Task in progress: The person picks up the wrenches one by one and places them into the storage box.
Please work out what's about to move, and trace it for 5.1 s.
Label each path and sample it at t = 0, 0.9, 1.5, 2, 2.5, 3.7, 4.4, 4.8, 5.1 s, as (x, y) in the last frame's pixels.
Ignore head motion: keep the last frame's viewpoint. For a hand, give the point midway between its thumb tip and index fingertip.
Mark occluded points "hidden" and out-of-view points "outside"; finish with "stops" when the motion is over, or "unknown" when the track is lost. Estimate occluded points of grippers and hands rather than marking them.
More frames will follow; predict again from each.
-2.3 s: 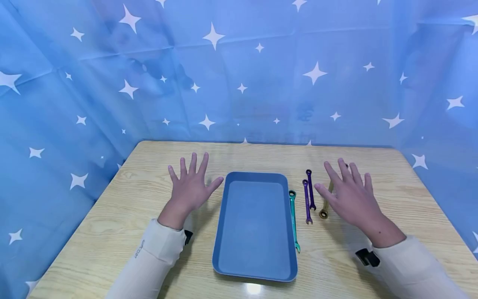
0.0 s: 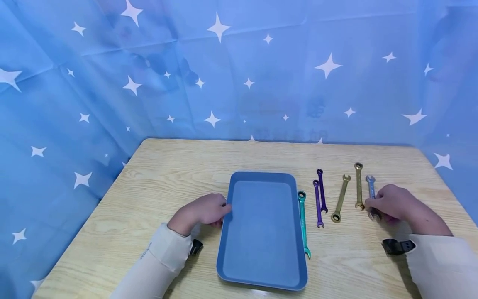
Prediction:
silver open-end wrench: (372, 197) (374, 197) (377, 197) (376, 192) (343, 182) (301, 208) (280, 216) (268, 217) (262, 220)
right hand: (377, 210) (381, 207) (382, 208) (383, 199) (347, 191) (306, 211) (288, 217) (273, 218) (267, 219)

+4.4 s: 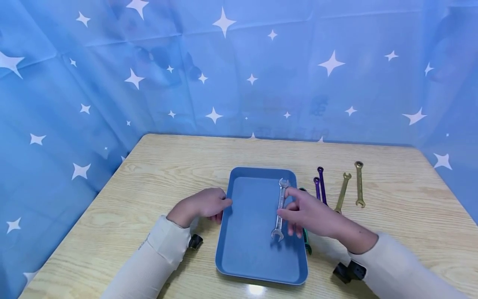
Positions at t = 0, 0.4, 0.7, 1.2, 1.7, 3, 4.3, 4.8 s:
silver open-end wrench: (281, 210) (269, 212) (262, 215) (260, 221) stops
green ratchet wrench: (306, 238) (306, 238) (306, 238) (306, 238) (306, 238) (306, 238) (311, 221) (312, 222)
right hand: (289, 211) (274, 213) (268, 213) (265, 220) (266, 224) (317, 196) (316, 215) (316, 215)

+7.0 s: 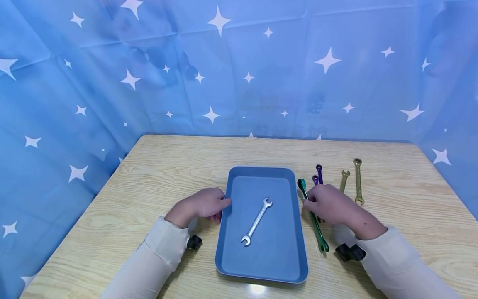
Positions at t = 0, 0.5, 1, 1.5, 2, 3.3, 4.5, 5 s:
green ratchet wrench: (313, 215) (310, 209) (301, 205) (292, 209) (281, 213) (273, 211) (273, 217) (273, 217)
right hand: (316, 205) (317, 199) (307, 200) (298, 203) (289, 212) (277, 202) (277, 210) (286, 203)

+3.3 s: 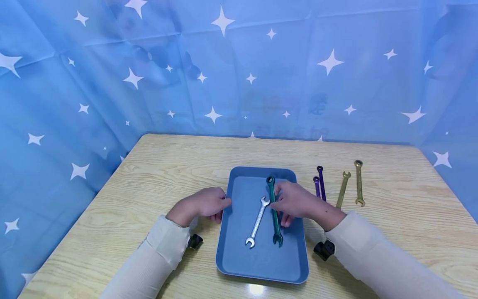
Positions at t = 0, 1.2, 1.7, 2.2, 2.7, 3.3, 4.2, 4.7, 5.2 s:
purple ratchet wrench: (318, 192) (318, 192) (318, 192) (318, 192) (318, 192) (318, 192) (326, 203) (327, 204) (328, 207)
right hand: (278, 203) (278, 211) (287, 204) (311, 191) (331, 189) (327, 199) (329, 204) (328, 207) (327, 208)

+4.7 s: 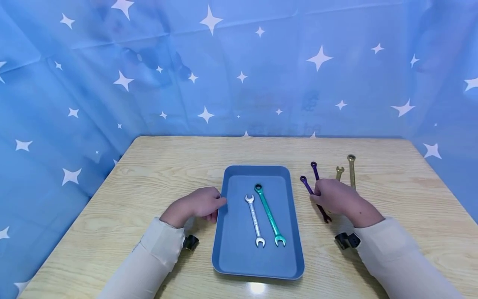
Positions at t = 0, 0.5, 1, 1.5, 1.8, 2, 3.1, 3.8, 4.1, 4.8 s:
purple ratchet wrench: (316, 199) (316, 201) (317, 200) (316, 200) (316, 199) (314, 198) (306, 188) (296, 190) (289, 191) (283, 204)
right hand: (322, 202) (321, 203) (323, 202) (322, 200) (321, 199) (319, 198) (309, 187) (298, 185) (293, 191) (290, 201)

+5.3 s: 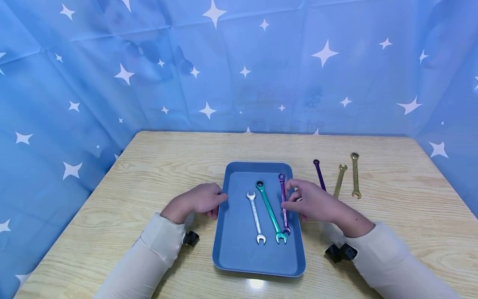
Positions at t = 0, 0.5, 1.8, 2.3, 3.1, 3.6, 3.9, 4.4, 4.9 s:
purple ratchet wrench: (285, 204) (282, 209) (279, 215) stops
right hand: (289, 202) (287, 206) (282, 212) (282, 212) (282, 210) (296, 189) (312, 179) (325, 180) (328, 188)

